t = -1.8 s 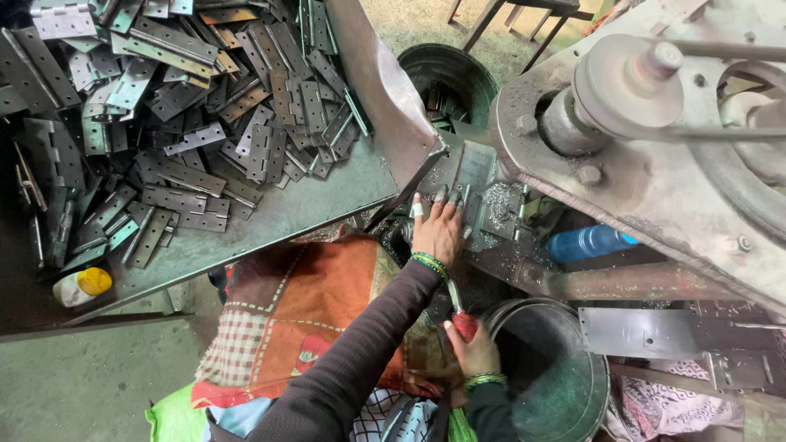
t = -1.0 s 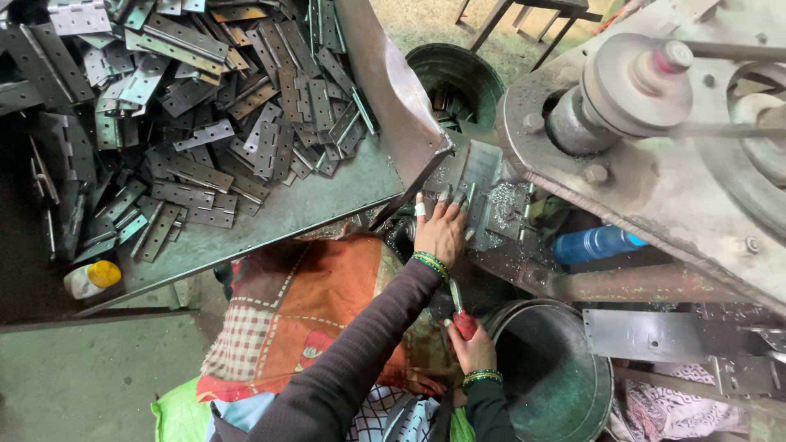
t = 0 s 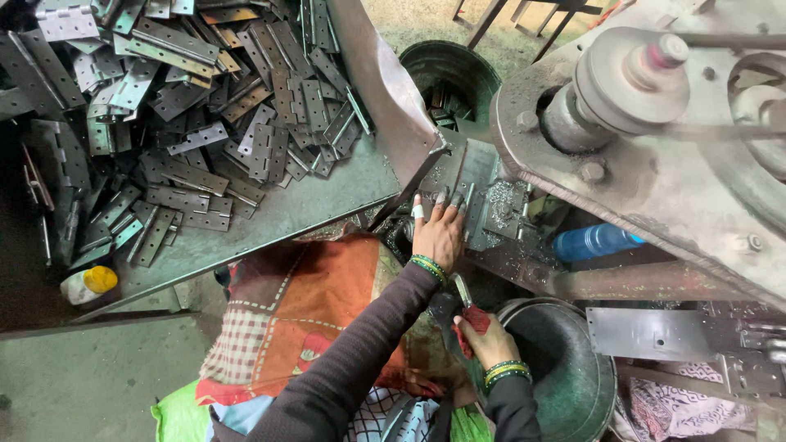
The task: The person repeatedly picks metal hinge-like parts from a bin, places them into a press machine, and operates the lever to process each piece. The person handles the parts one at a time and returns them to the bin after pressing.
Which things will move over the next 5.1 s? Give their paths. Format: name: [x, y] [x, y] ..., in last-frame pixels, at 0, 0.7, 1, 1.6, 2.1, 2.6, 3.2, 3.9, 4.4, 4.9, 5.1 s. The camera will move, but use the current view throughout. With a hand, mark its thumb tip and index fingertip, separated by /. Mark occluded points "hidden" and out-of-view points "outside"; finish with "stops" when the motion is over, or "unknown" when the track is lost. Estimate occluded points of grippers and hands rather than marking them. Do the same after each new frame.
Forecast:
steel butt hinge: [467, 204] [473, 196] [472, 191] [476, 179] [478, 169] [478, 168] [478, 169] [479, 169] [478, 168] [480, 143] [480, 143]
left hand: [457, 233]/[462, 209] [462, 223]/[465, 204] [457, 219]/[462, 199] [459, 213]/[465, 191] [462, 205]/[464, 186] [462, 213]/[465, 194] [460, 221]/[467, 196] [465, 215]/[467, 193] [460, 217]/[464, 196] [406, 253]/[413, 230] [304, 187]/[288, 162]
right hand: [459, 321]/[474, 329] [456, 321]/[460, 336] [449, 324]/[461, 321] [448, 324]/[460, 320] [445, 322]/[459, 321] [452, 322]/[468, 323] [459, 321]/[477, 330] [456, 323]/[463, 327] [451, 323]/[461, 330] stops

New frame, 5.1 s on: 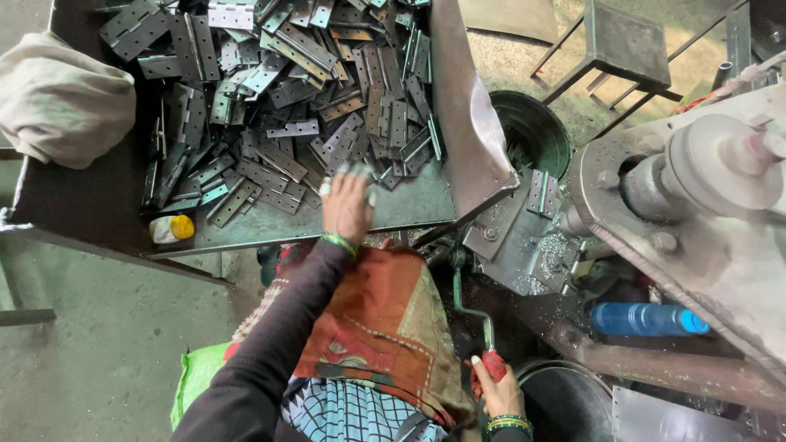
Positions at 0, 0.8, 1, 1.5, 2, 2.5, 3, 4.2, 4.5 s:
steel butt hinge: [349, 149] [365, 191] [359, 192] [369, 184] [458, 229] [512, 260] [507, 264] [497, 255] [475, 249]
left hand: [373, 192]/[367, 166] [356, 200]/[341, 185] [349, 199]/[335, 183] [353, 192]/[351, 183] [448, 230]/[448, 222] [494, 301]/[504, 271] [473, 276]/[463, 268] [461, 266]/[461, 264] [449, 257]/[452, 254]

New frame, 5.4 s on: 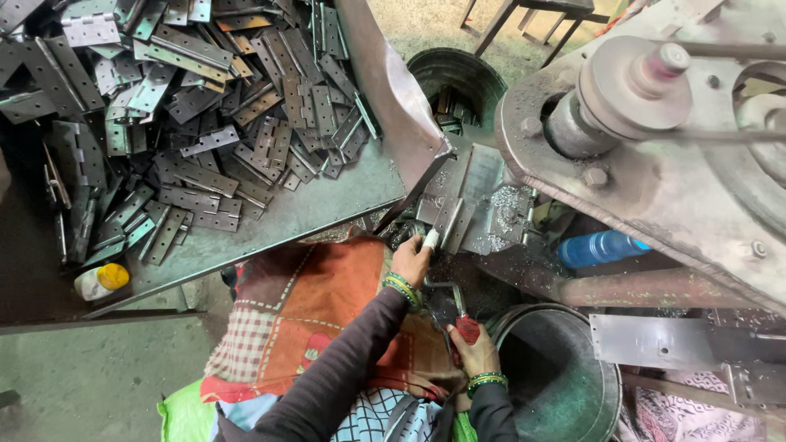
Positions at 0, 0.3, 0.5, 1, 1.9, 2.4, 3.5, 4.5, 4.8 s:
bent metal lever with red grip: [465, 327] [466, 327] [466, 328] [470, 325] [482, 318] [473, 323] [467, 327] [477, 321] [468, 326]
steel butt hinge: [451, 225] [451, 224] [460, 222] [473, 211] [473, 208] [472, 207] [480, 184] [482, 172] [483, 171]
left hand: [431, 242]/[426, 236] [427, 253]/[423, 237] [447, 248]/[453, 217] [466, 238]/[466, 214] [464, 241]/[465, 214] [461, 236]/[464, 214] [465, 210]/[472, 187] [470, 204]/[474, 187] [472, 202]/[472, 185]
right hand: [451, 328]/[466, 327] [452, 328]/[468, 327] [449, 325]/[460, 324] [455, 326]/[470, 325] [468, 324]/[477, 337] [459, 324]/[467, 325] [449, 326]/[464, 323] [463, 325]/[484, 327] [450, 322]/[468, 322]

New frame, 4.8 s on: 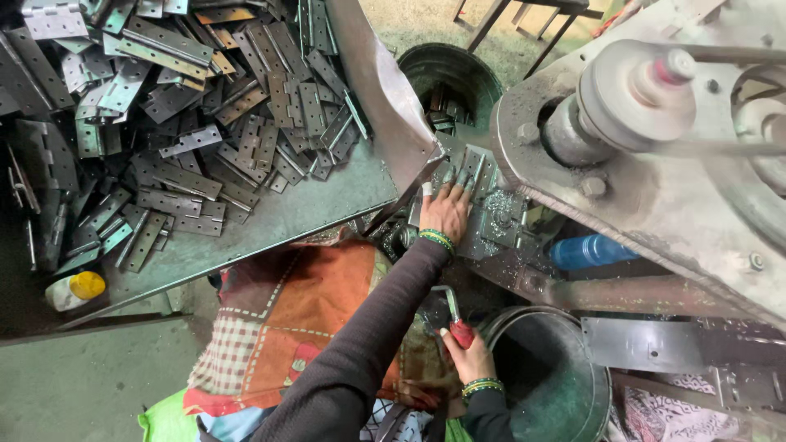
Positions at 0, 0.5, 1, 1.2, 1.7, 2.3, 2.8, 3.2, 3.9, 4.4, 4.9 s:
bent metal lever with red grip: [461, 331] [461, 332] [458, 331] [456, 332] [470, 326] [469, 327] [469, 326] [461, 332] [460, 332] [468, 328] [478, 319]
steel butt hinge: [476, 173] [477, 174] [478, 172] [478, 171] [467, 225] [474, 224] [466, 226] [471, 216] stops
left hand: [465, 205]/[465, 187] [463, 208]/[464, 192] [465, 207]/[465, 191] [468, 201]/[470, 181] [457, 270]/[459, 230] [483, 245]/[476, 223] [464, 254]/[461, 220] [464, 240]/[462, 211] [455, 248]/[455, 222] [458, 251]/[455, 227] [458, 246]/[456, 230]
right hand: [442, 328]/[460, 327] [441, 331]/[458, 329] [443, 330]/[461, 329] [441, 330]/[456, 325] [452, 329]/[466, 340] [453, 330]/[472, 330] [455, 330]/[470, 335] [445, 330]/[463, 329] [441, 330]/[458, 329] [453, 332]/[468, 333] [466, 328]/[486, 337]

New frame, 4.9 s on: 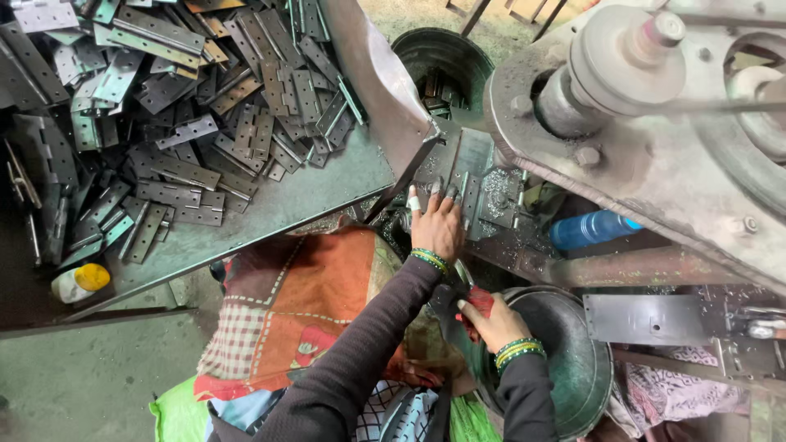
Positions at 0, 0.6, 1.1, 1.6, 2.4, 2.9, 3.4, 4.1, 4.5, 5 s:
bent metal lever with red grip: [479, 298] [479, 298] [467, 311] [462, 311] [463, 312] [463, 312] [463, 311] [458, 313] [476, 301] [465, 312]
steel butt hinge: [463, 196] [463, 192] [465, 188] [463, 191] [462, 190] [467, 182] [468, 179] [471, 163] [474, 155] [472, 155]
left hand: [457, 227]/[455, 211] [456, 221]/[456, 207] [453, 220]/[458, 202] [455, 229]/[454, 205] [452, 223]/[455, 201] [454, 214]/[459, 195] [455, 213]/[459, 191] [456, 197]/[460, 180] [459, 187]/[464, 171] [454, 206]/[461, 184]
right hand: [467, 307]/[488, 316] [464, 308]/[485, 312] [450, 310]/[468, 304] [446, 311]/[466, 304] [446, 310]/[461, 306] [445, 312]/[467, 308] [449, 309]/[470, 306] [443, 305]/[460, 302] [463, 309]/[485, 311] [450, 314]/[463, 319]

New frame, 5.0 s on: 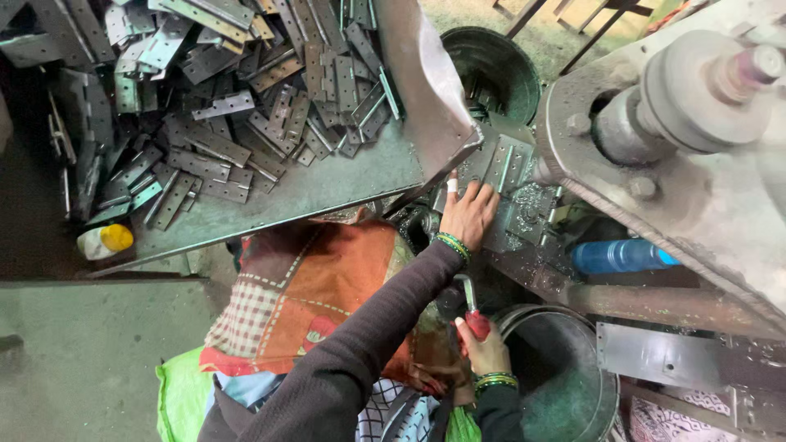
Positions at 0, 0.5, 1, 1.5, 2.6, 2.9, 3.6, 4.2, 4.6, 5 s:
steel butt hinge: [372, 113] [372, 113] [367, 103] [363, 153] [460, 208] [453, 211] [448, 209] [469, 218] [474, 221] [493, 208]
left hand: [481, 215]/[491, 194] [458, 232]/[469, 213] [376, 122]/[368, 86] [359, 162]/[349, 139] [435, 217]/[429, 211] [435, 223]/[432, 216] [433, 227]/[431, 222] [450, 234]/[447, 237] [448, 242]/[434, 236] [481, 227]/[489, 204]

